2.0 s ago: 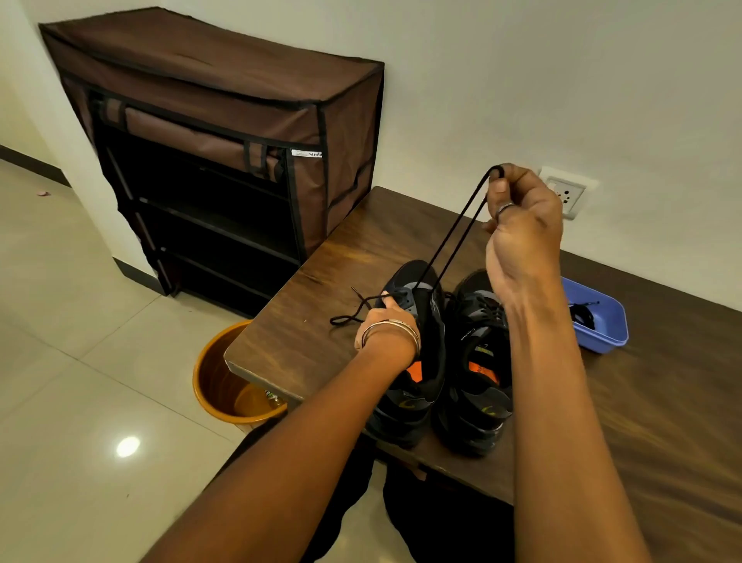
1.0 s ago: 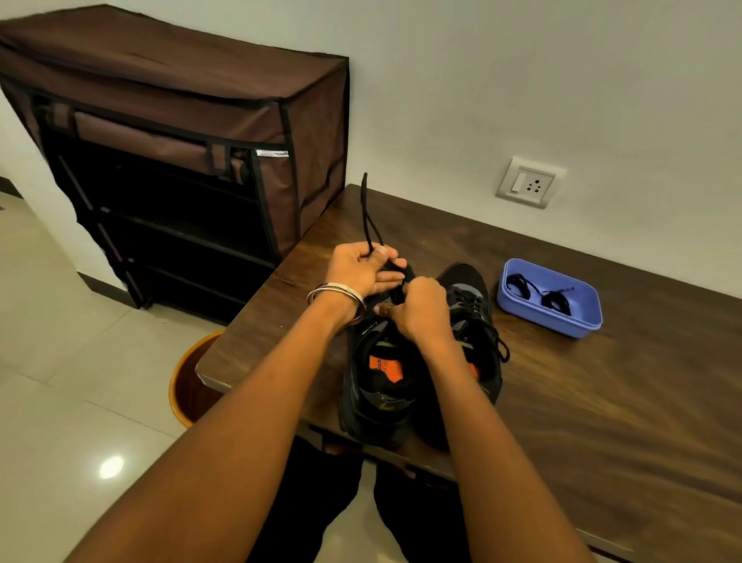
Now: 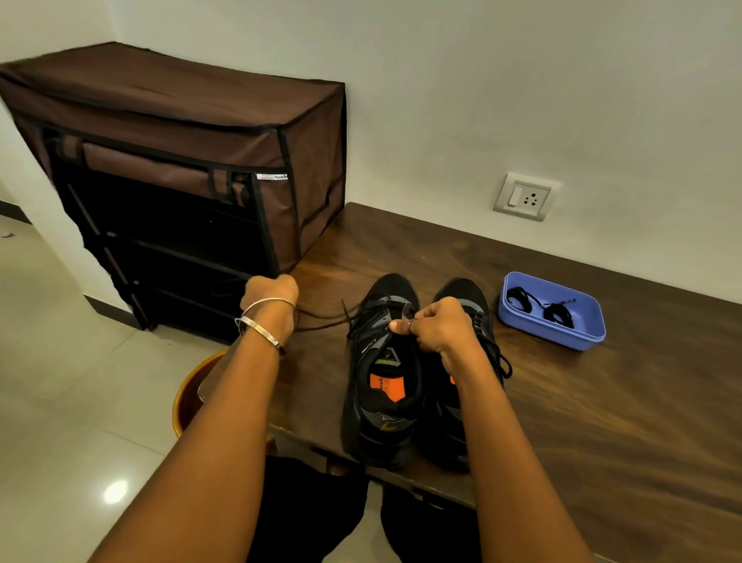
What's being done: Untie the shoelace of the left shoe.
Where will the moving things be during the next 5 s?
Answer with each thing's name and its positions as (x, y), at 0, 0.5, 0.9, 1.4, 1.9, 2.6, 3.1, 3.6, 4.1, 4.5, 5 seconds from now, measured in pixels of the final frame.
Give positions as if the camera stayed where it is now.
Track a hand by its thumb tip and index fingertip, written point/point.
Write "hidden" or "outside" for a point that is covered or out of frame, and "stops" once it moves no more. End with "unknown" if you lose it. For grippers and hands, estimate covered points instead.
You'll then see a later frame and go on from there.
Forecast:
black shoelace: (319, 320) (314, 328) (320, 328) (347, 285) (320, 319) (351, 302) (319, 320) (339, 321) (315, 306) (336, 297) (420, 257)
left hand: (285, 286)/(277, 297) (400, 301)/(400, 296) (394, 285)/(387, 288) (338, 259)/(342, 258) (394, 300)/(389, 301) (334, 256)/(346, 260) (386, 290)/(378, 295) (329, 282)/(316, 274) (395, 325)/(372, 303) (399, 331)/(366, 298) (400, 335)/(373, 320)
right hand: (388, 324)/(411, 328) (399, 325)/(412, 331) (392, 326)/(413, 332) (403, 327)/(412, 324) (404, 327)/(413, 324) (408, 325)/(411, 327) (406, 324)/(411, 325) (390, 325)/(412, 332) (376, 303)/(383, 292) (418, 279)/(409, 287) (485, 218)/(482, 213)

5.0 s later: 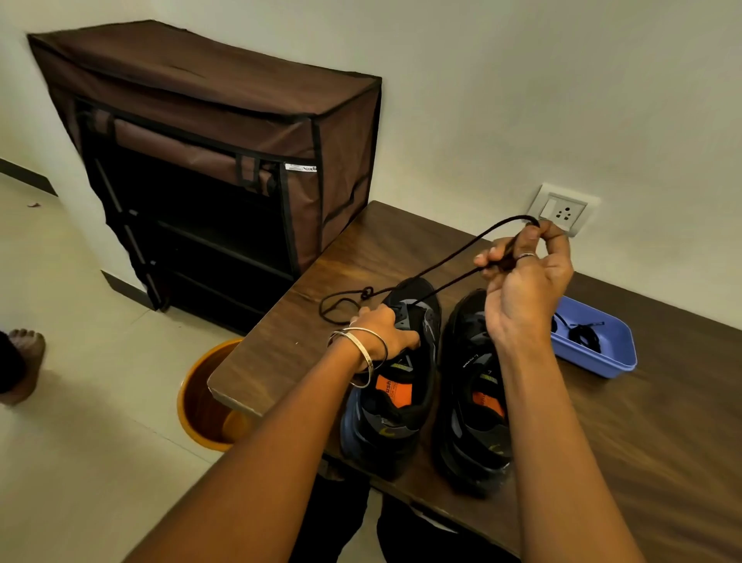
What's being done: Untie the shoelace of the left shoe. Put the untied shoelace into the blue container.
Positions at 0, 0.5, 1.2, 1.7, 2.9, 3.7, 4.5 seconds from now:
black shoelace: (452, 265) (368, 297) (358, 299) (359, 299) (377, 313) (297, 290) (250, 265)
left hand: (419, 343)/(391, 324) (419, 341)/(400, 309) (421, 343)/(394, 303) (427, 344)/(394, 305) (353, 313)/(359, 305) (273, 215)/(274, 222) (179, 227)/(190, 233)
right hand: (527, 229)/(525, 223) (458, 291)/(460, 280) (422, 309)/(423, 306) (431, 307)/(434, 298) (456, 258)/(450, 238) (292, 310)/(295, 295) (233, 256)/(226, 249)

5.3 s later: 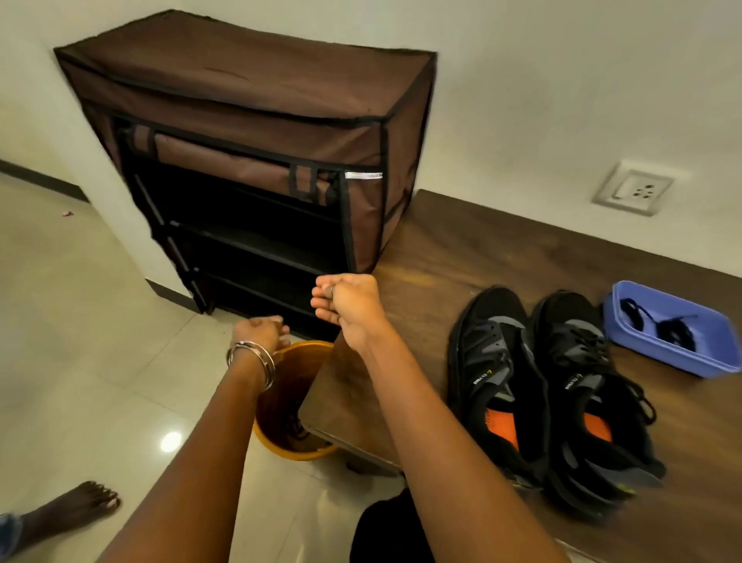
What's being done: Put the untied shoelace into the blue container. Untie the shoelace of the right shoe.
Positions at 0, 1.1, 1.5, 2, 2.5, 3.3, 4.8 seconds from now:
black spare shoelace: (632, 312) (627, 315) (684, 271) outside (647, 306) (547, 303) (560, 309)
left hand: (282, 317)/(291, 313) (596, 266)/(605, 273) (607, 263)/(618, 259) (631, 287)/(631, 251) (535, 282)/(550, 286) (522, 288)/(516, 276) (511, 354)/(489, 325)
right hand: (336, 290)/(322, 286) (647, 319)/(634, 316) (689, 277)/(692, 281) outside (670, 295)/(655, 301) (548, 301)/(538, 287) (489, 336)/(485, 332)

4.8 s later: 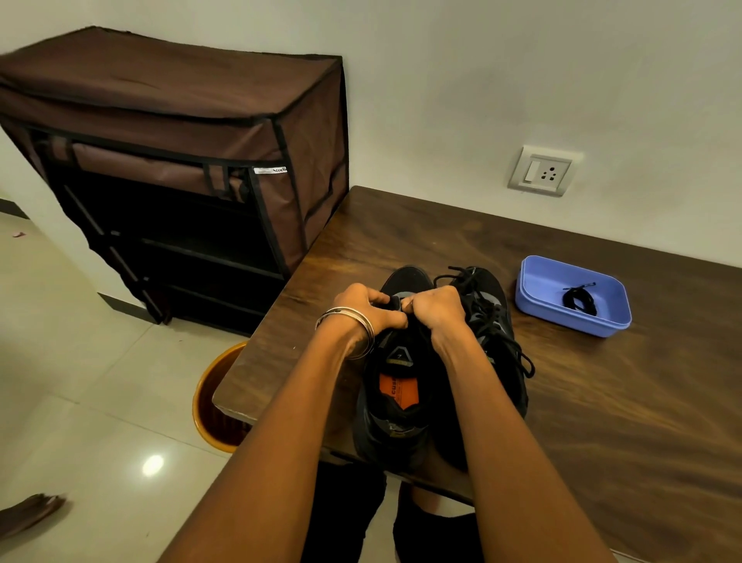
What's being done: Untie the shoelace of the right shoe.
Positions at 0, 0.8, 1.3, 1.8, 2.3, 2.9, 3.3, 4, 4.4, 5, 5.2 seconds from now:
black spare shoelace: (461, 283) (461, 282) (404, 295) (404, 294) (383, 276) (436, 272) (463, 259) (436, 255) (435, 263) (412, 239) (422, 268)
left hand: (405, 324)/(393, 302) (388, 296)/(391, 300) (352, 248)/(358, 246) (385, 290)/(382, 294) (347, 238)/(361, 247) (435, 275)/(439, 267) (373, 258)/(376, 264) (386, 244)/(388, 248) (413, 251)/(414, 226) (381, 249)/(382, 232) (421, 269)/(430, 257)
right hand: (397, 312)/(401, 311) (406, 305)/(406, 306) (412, 304)/(416, 308) (412, 303)/(421, 303) (411, 305)/(421, 307) (434, 258)/(446, 287) (515, 247)/(519, 275) (477, 259)/(475, 278) (447, 253)/(445, 266) (454, 255)/(454, 272) (435, 262)/(435, 278)

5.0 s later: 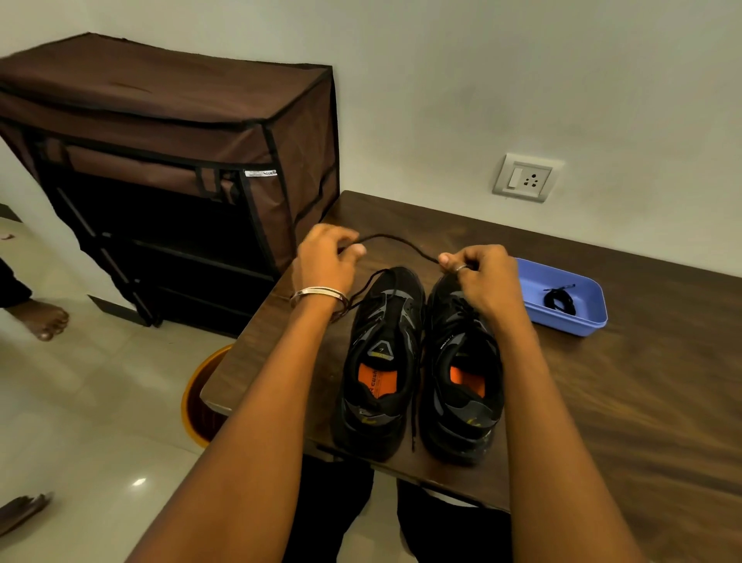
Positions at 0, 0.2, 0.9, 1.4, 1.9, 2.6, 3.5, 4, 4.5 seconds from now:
black spare shoelace: (394, 239) (404, 267) (399, 256) (380, 251) (380, 240) (373, 277) (305, 323) (307, 324) (312, 327)
left hand: (364, 248)/(366, 232) (403, 268)/(411, 256) (390, 257)/(396, 258) (371, 251)/(379, 247) (337, 242)/(345, 238) (384, 254)/(388, 239) (390, 295)/(393, 298) (396, 301)/(393, 312) (400, 301)/(400, 303)
right hand: (434, 254)/(435, 270) (416, 261)/(416, 276) (417, 259)/(417, 274) (410, 269)/(413, 248) (427, 248)/(416, 249) (418, 266)/(410, 257) (386, 319)/(408, 316) (401, 320)/(408, 319) (399, 320)/(398, 307)

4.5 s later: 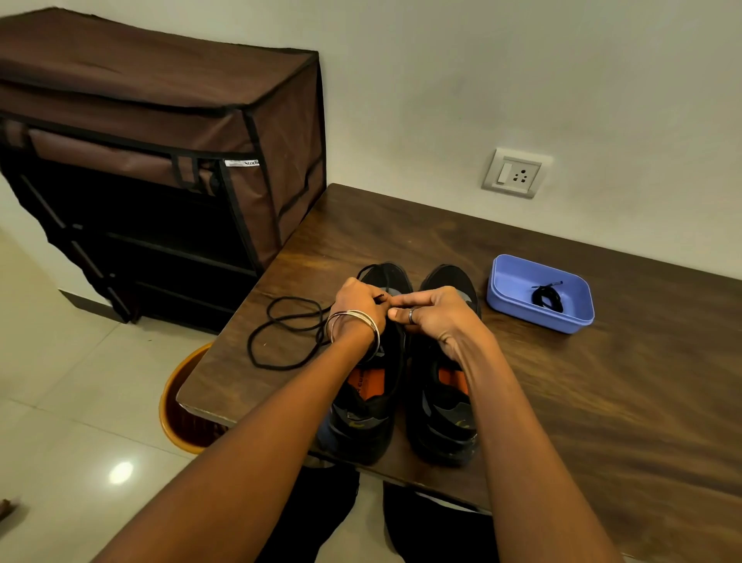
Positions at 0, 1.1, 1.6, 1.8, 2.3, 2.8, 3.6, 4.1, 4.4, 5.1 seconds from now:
black spare shoelace: (296, 325) (297, 317) (289, 319) (291, 319) (394, 269) (396, 274) (388, 224) (364, 231) (348, 256) (399, 208)
left hand: (388, 298)/(387, 300) (377, 275)/(363, 265) (375, 241)/(392, 242) (376, 238)/(384, 233) (406, 243)/(413, 244) (411, 245)/(420, 241) (373, 156)/(386, 154) (313, 158)/(321, 152) (306, 250)/(291, 266) (388, 320)/(355, 296)
right hand: (386, 318)/(386, 304) (441, 260)/(431, 266) (414, 250)/(404, 250) (417, 268)/(405, 268) (420, 236)/(413, 236) (421, 225)/(414, 227) (361, 327)/(389, 308) (378, 266)/(363, 270) (391, 263)/(378, 271) (427, 163)/(415, 157)

